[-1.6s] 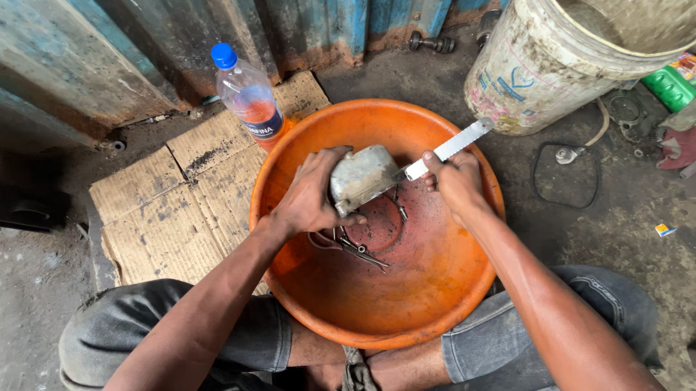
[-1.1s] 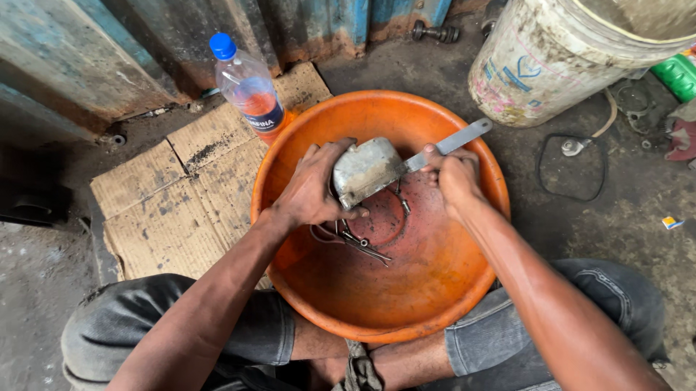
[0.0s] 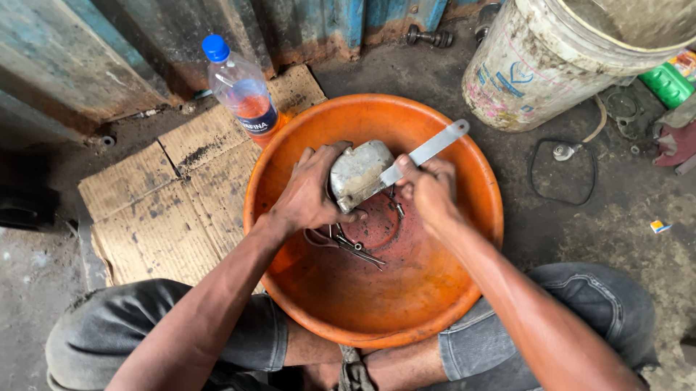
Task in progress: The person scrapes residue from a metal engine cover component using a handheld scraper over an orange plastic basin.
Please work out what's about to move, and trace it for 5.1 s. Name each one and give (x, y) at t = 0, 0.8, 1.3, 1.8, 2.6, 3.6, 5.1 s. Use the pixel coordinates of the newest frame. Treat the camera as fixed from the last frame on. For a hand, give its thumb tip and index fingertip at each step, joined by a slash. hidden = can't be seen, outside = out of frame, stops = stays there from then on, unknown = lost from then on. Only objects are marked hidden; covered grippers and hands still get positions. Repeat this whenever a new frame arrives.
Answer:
hacksaw blade scraper: (425, 151) (405, 157) (403, 159) (427, 135) (418, 131) (398, 153) (394, 140)
left hand: (355, 220)/(347, 146) (366, 217)/(345, 143) (362, 215)/(348, 142) (351, 223)/(355, 150) (351, 221)/(360, 151) stops
right hand: (403, 162)/(396, 171) (380, 171)/(381, 182) (379, 175)/(381, 184) (412, 149)/(409, 154) (393, 162)/(392, 157) (372, 183)/(371, 183) (371, 180)/(367, 176)

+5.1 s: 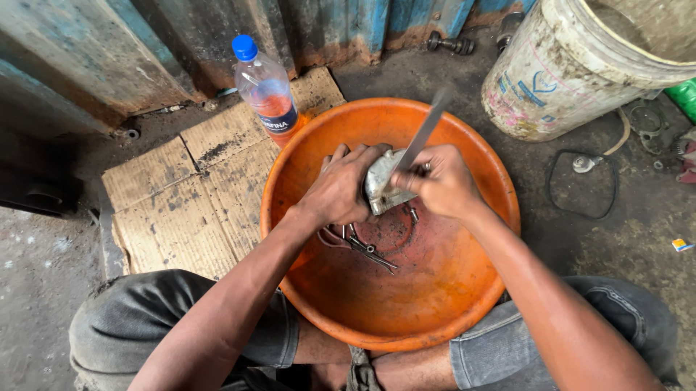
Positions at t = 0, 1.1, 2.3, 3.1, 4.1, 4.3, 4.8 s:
gray metal engine cover: (388, 180) (377, 192) (393, 197) (393, 184) (376, 187) stops
hacksaw blade scraper: (419, 141) (388, 156) (388, 149) (435, 123) (392, 147) stops
left hand: (369, 214)/(386, 148) (357, 217)/(389, 168) (372, 217)/(395, 177) (370, 219)/(395, 154) (360, 215)/(390, 160) (363, 218)/(387, 160) (371, 210)/(386, 156)
right hand: (393, 180)/(389, 175) (379, 199)/(378, 190) (387, 187)/(388, 180) (400, 169)/(401, 163) (372, 184)/(372, 179) stops

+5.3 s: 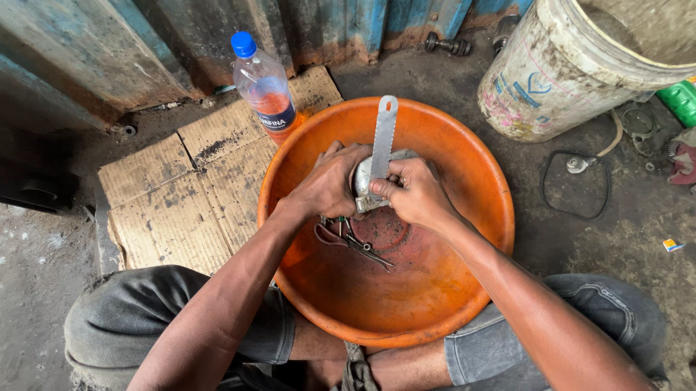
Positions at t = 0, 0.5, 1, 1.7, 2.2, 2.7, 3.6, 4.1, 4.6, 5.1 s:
gray metal engine cover: (374, 180) (373, 181) (371, 178) (377, 172) (376, 165) (376, 162) (386, 175) (388, 173) (383, 177) (382, 176)
hacksaw blade scraper: (382, 146) (381, 146) (385, 135) (387, 144) (424, 140) (412, 150) (369, 147) (358, 151) (377, 142) (391, 143)
left hand: (358, 218)/(380, 152) (359, 216)/(379, 154) (360, 216)/(380, 150) (366, 215)/(376, 148) (362, 207)/(360, 140) (366, 207)/(363, 139) (369, 207)/(370, 154) (369, 209)/(378, 149) (366, 213)/(373, 151) (366, 217)/(376, 147)
right hand: (371, 187)/(370, 180) (375, 181)/(375, 172) (377, 176)/(379, 170) (370, 185)/(369, 186) (392, 172)/(391, 172) (380, 181)/(379, 178) (392, 186)/(393, 181) (387, 188)/(386, 182) stops

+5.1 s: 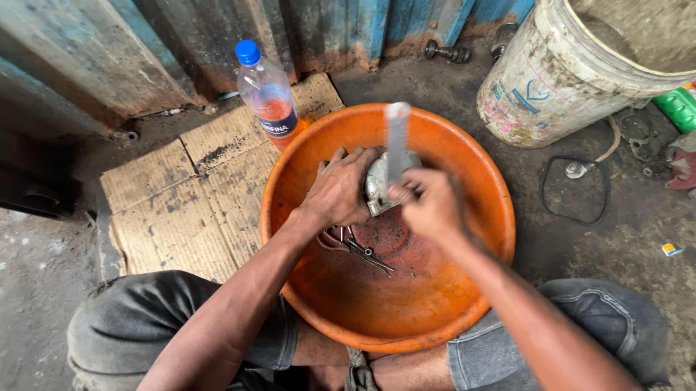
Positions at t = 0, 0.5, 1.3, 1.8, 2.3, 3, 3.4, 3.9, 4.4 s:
hacksaw blade scraper: (396, 149) (385, 147) (469, 160) (459, 159) (458, 154) (454, 158) (442, 154) (415, 151) (405, 145)
left hand: (369, 222)/(380, 153) (377, 211)/(374, 153) (371, 237)/(369, 143) (386, 201)/(348, 141) (388, 202)/(352, 146) (381, 199)/(350, 146) (377, 208)/(356, 150) (370, 216)/(367, 159) (370, 217)/(369, 158)
right hand: (391, 189)/(392, 185) (381, 195)/(388, 193) (427, 166)/(430, 170) (428, 162)/(427, 175) (428, 159)/(435, 175) (421, 162)/(422, 176) (414, 169)/(416, 178) (386, 182)/(394, 183) (383, 183)/(388, 179)

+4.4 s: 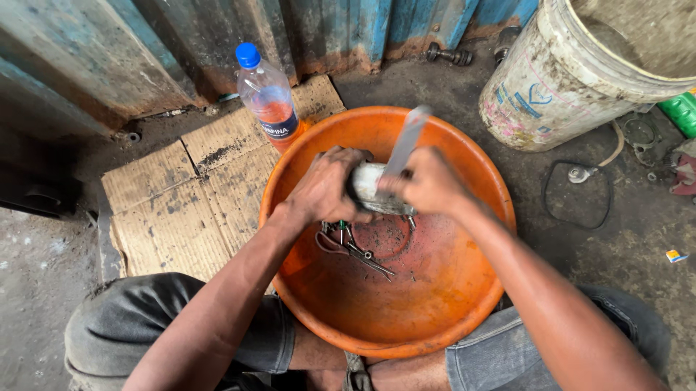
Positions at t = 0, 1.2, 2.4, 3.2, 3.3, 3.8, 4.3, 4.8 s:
gray metal engine cover: (376, 188) (371, 186) (369, 184) (382, 184) (376, 190) (385, 198) stops
hacksaw blade scraper: (403, 147) (426, 135) (447, 136) (461, 131) (452, 138) (417, 160) (413, 159) (394, 155)
left hand: (368, 219)/(367, 159) (359, 217)/(359, 162) (357, 214)/(353, 152) (365, 209)/(365, 157) (364, 212)/(367, 162) (380, 226)/(386, 169) (381, 224)/(386, 170) (383, 224)/(382, 174)
right hand: (381, 185)/(386, 181) (392, 164)/(393, 167) (415, 155)/(412, 163) (428, 155)/(430, 159) (419, 165)/(421, 166) (396, 202)/(399, 193) (395, 200)/(398, 193) (384, 193)/(388, 183)

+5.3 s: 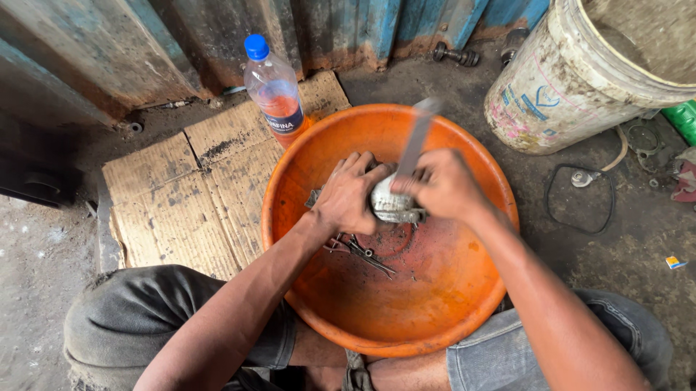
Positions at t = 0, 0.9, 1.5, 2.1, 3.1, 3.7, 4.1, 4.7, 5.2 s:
gray metal engine cover: (394, 200) (389, 197) (389, 192) (383, 192) (392, 180) (393, 185) (395, 194) (394, 191) (390, 185)
hacksaw blade scraper: (414, 146) (413, 170) (429, 165) (398, 172) (461, 141) (449, 135) (438, 139) (456, 129) (454, 131)
left hand: (387, 224)/(394, 169) (384, 222)/(391, 170) (382, 220)/(386, 165) (383, 218)/(386, 165) (384, 206)/(373, 154) (393, 221)/(383, 154) (388, 229)/(392, 161) (386, 225)/(389, 160) (384, 220)/(383, 154)
right hand: (395, 187)/(399, 182) (392, 203)/(394, 194) (405, 199)/(403, 191) (382, 200)/(380, 193) (425, 175)/(424, 166) (414, 159)/(414, 163) (406, 169)/(406, 162) (416, 152)/(417, 153) (416, 152)/(413, 159)

